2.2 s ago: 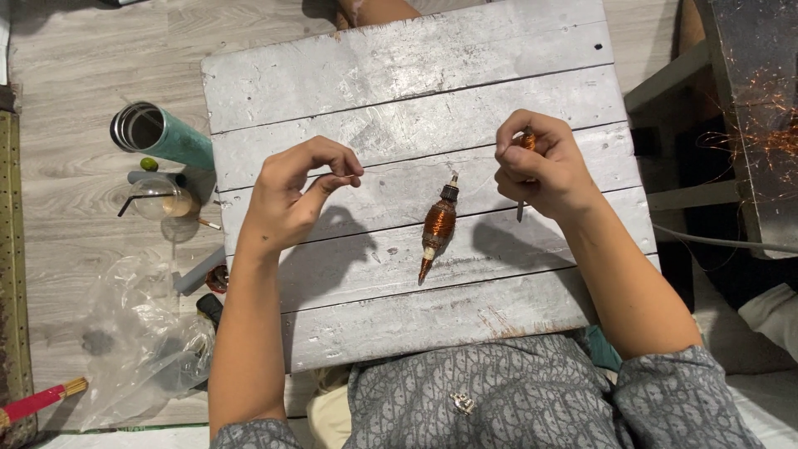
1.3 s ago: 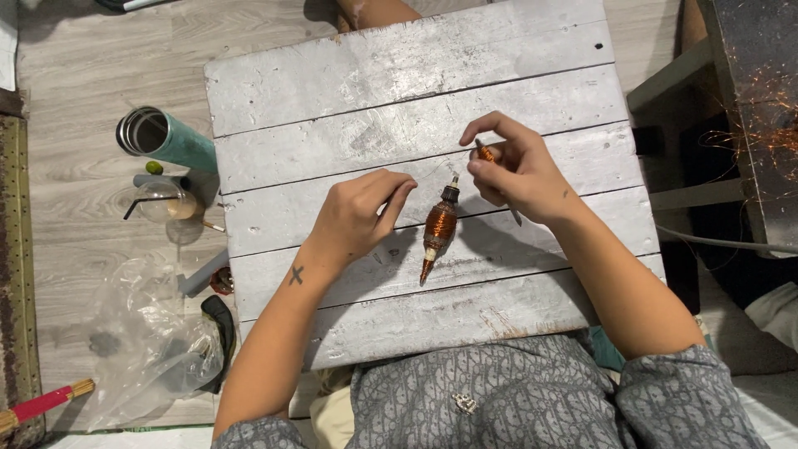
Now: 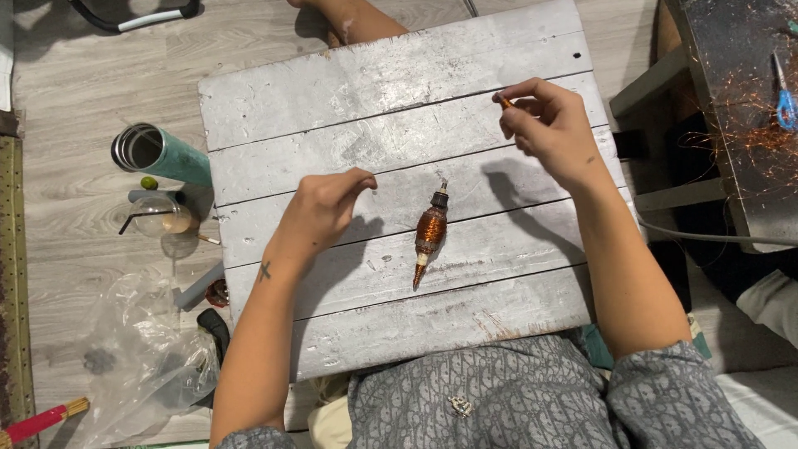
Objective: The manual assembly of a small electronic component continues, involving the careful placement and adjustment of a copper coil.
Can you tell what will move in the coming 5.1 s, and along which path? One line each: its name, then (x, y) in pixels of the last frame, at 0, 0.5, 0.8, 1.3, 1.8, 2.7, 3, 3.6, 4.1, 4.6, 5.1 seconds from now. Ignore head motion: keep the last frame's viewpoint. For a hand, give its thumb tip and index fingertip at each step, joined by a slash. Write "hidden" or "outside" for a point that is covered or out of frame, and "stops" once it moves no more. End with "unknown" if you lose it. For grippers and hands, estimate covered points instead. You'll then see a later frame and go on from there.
copper-wound motor armature: (431, 229) (431, 229) (431, 229) (431, 229) (428, 229) (399, 207) (388, 209) (360, 194) (357, 198) (378, 216) (381, 184)
thin metal tool with copper-wrapped handle: (510, 110) (495, 114) (520, 138) (519, 131) stops
left hand: (365, 187)/(374, 185) (335, 176)/(344, 184) (319, 165)/(329, 177) (371, 175)/(373, 180) (430, 223)/(404, 197) (395, 225)/(382, 175) (372, 225)/(367, 184) (344, 202)/(363, 172) (334, 196)/(360, 174) (372, 223)/(388, 197) (379, 186)/(386, 169)
right hand: (504, 114)/(499, 102) (493, 117)/(490, 105) (484, 122)/(484, 118) (406, 182)/(394, 156) (428, 142)/(423, 140) (479, 125)/(499, 58) (477, 125)/(475, 90) (394, 234)/(415, 112) (417, 201)/(401, 166) (416, 192)/(405, 184) (427, 228)/(422, 238)

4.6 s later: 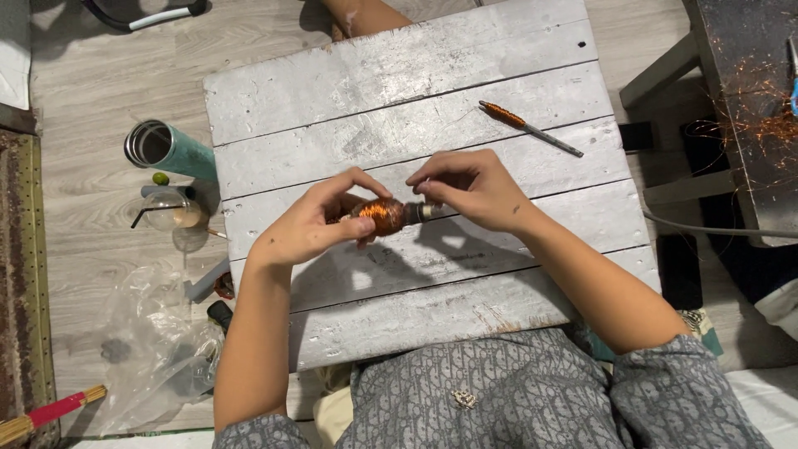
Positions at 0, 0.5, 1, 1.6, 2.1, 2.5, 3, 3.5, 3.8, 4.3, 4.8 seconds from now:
copper-wound motor armature: (379, 217) (384, 183) (363, 184) (388, 184) (369, 163) (404, 194) (459, 272) (424, 266) (415, 231) (388, 191) (375, 173)
left hand: (375, 223)/(392, 196) (382, 185)/(390, 167) (360, 181)/(374, 165) (385, 182)/(394, 172) (370, 171)/(376, 168) (404, 207)/(406, 198) (438, 284)/(452, 255) (381, 265)/(425, 228) (408, 252)/(416, 207) (384, 211)/(390, 176) (376, 187)/(368, 158)
right hand: (419, 191)/(408, 183) (429, 228)/(424, 238) (434, 180)/(433, 181) (416, 227)/(385, 202) (406, 248)/(386, 252) (431, 218)/(416, 220) (455, 162)/(435, 155) (446, 192)/(429, 189) (441, 229)/(464, 246) (411, 225)/(413, 235) (414, 231)/(419, 242)

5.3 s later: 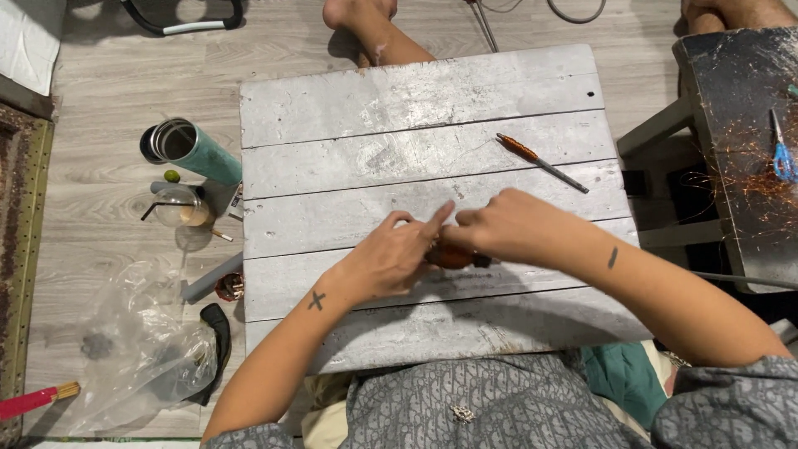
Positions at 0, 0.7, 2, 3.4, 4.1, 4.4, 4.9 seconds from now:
copper-wound motor armature: (449, 256) (415, 208) (423, 206) (427, 235) (441, 249) stops
thin metal tool with copper-wrapped handle: (541, 162) (541, 162) (541, 162) (541, 162) (541, 162) (541, 162) (526, 144)
left hand: (439, 265)/(448, 203) (411, 232)/(413, 185) (416, 220)/(425, 192) (426, 249)/(427, 223) (433, 261)/(445, 237) (434, 260)/(444, 234) (433, 260)/(442, 229)
right hand: (470, 238)/(459, 236) (448, 256)/(430, 251) (435, 217)/(439, 217) (438, 230)/(432, 229) (440, 231)/(443, 225) (450, 225)/(461, 218) (519, 146)/(531, 137)

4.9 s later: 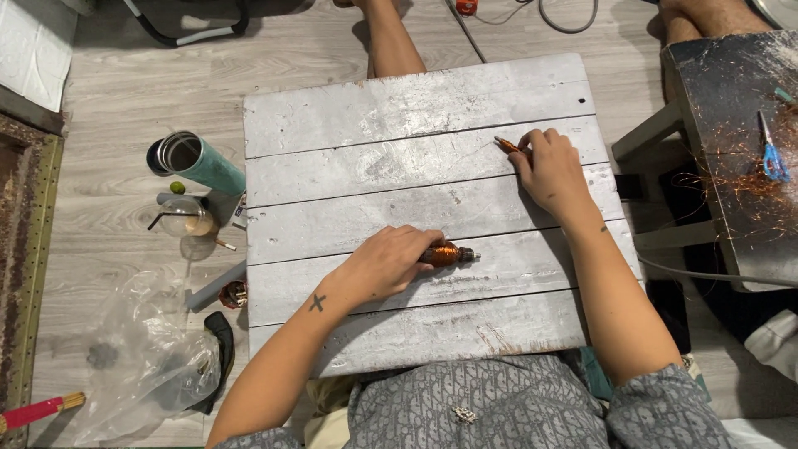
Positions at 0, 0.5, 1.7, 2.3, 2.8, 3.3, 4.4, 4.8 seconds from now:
copper-wound motor armature: (440, 254) (437, 255) (436, 258) (436, 258) (437, 256) (425, 247) (429, 232) (422, 210)
thin metal tool with copper-wrapped handle: (519, 153) (560, 129) (638, 131) (635, 134) (644, 133) hidden (473, 183) (480, 181)
left hand: (431, 268)/(439, 237) (430, 268)/(438, 238) (426, 273)/(436, 240) (425, 272)/(437, 242) (424, 269)/(436, 239) (417, 261)/(423, 234) (426, 246)/(433, 222) (413, 223)/(432, 213)
right hand: (514, 155)/(525, 146) (548, 125)/(554, 130) (631, 102)/(651, 134) (624, 104)/(650, 135) (645, 103)/(657, 119) (651, 112)/(663, 113) (470, 185)/(457, 172) (437, 227)/(430, 204)

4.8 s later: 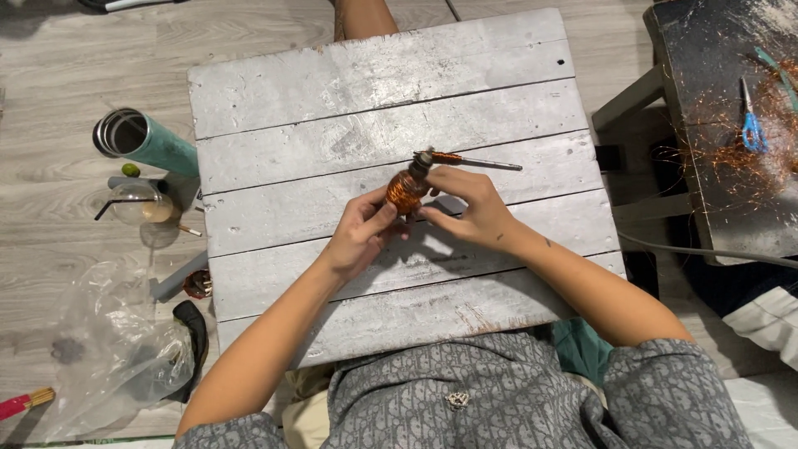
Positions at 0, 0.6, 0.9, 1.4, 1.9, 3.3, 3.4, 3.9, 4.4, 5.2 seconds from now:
copper-wound motor armature: (405, 191) (390, 186) (385, 193) (375, 188) (373, 192) (372, 208) (371, 207) (372, 201) (376, 200) (382, 235)
left hand: (395, 205)/(416, 193) (393, 206)/(392, 174) (394, 209)/(385, 176) (366, 204)/(370, 169) (358, 209)/(363, 174) (372, 211)/(390, 199) (371, 210)/(391, 201) (373, 212)/(386, 189) (381, 212)/(386, 186) (406, 261)/(391, 259)
right hand: (421, 208)/(413, 184) (396, 195)/(401, 157) (400, 195)/(400, 162) (399, 182)/(392, 164) (401, 190)/(388, 177) (399, 202)/(392, 191) (399, 204)/(391, 193) (399, 200)/(388, 181) (408, 196)/(401, 175) (402, 228)/(400, 219)

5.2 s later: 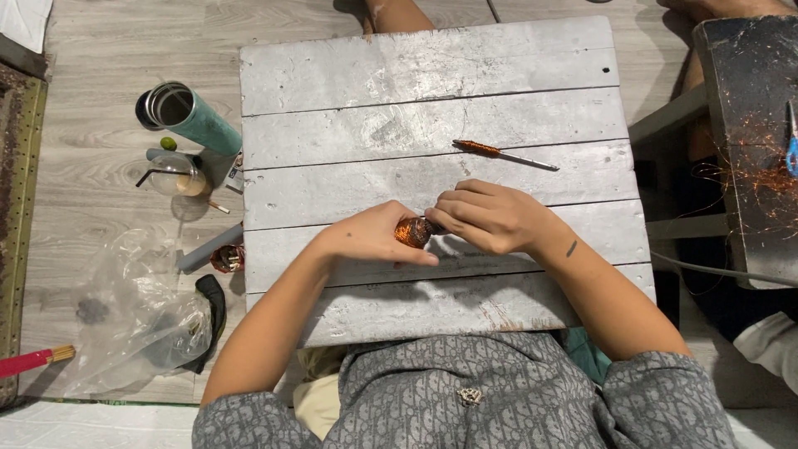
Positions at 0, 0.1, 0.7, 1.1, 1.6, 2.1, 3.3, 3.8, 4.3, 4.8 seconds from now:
copper-wound motor armature: (411, 231) (410, 227) (429, 229) (436, 251) (446, 196) (440, 180) (400, 187) (409, 189) (408, 189) (411, 198)
left hand: (432, 259)/(417, 256) (432, 251)/(413, 251) (439, 249)/(431, 241) (456, 275)/(440, 275) (426, 178)/(423, 188) (420, 187)/(422, 187) (432, 193)/(418, 207) (446, 190)/(431, 205) (444, 190)/(425, 203) (433, 185)/(429, 202)
right hand: (434, 225)/(432, 216) (435, 222)/(428, 212) (445, 212)/(466, 225) (452, 242)/(463, 237) (439, 222)/(473, 218) (457, 188)/(475, 193) (496, 154)/(499, 124) (484, 78)/(477, 74) (452, 150)/(442, 147) (443, 177)/(447, 183)

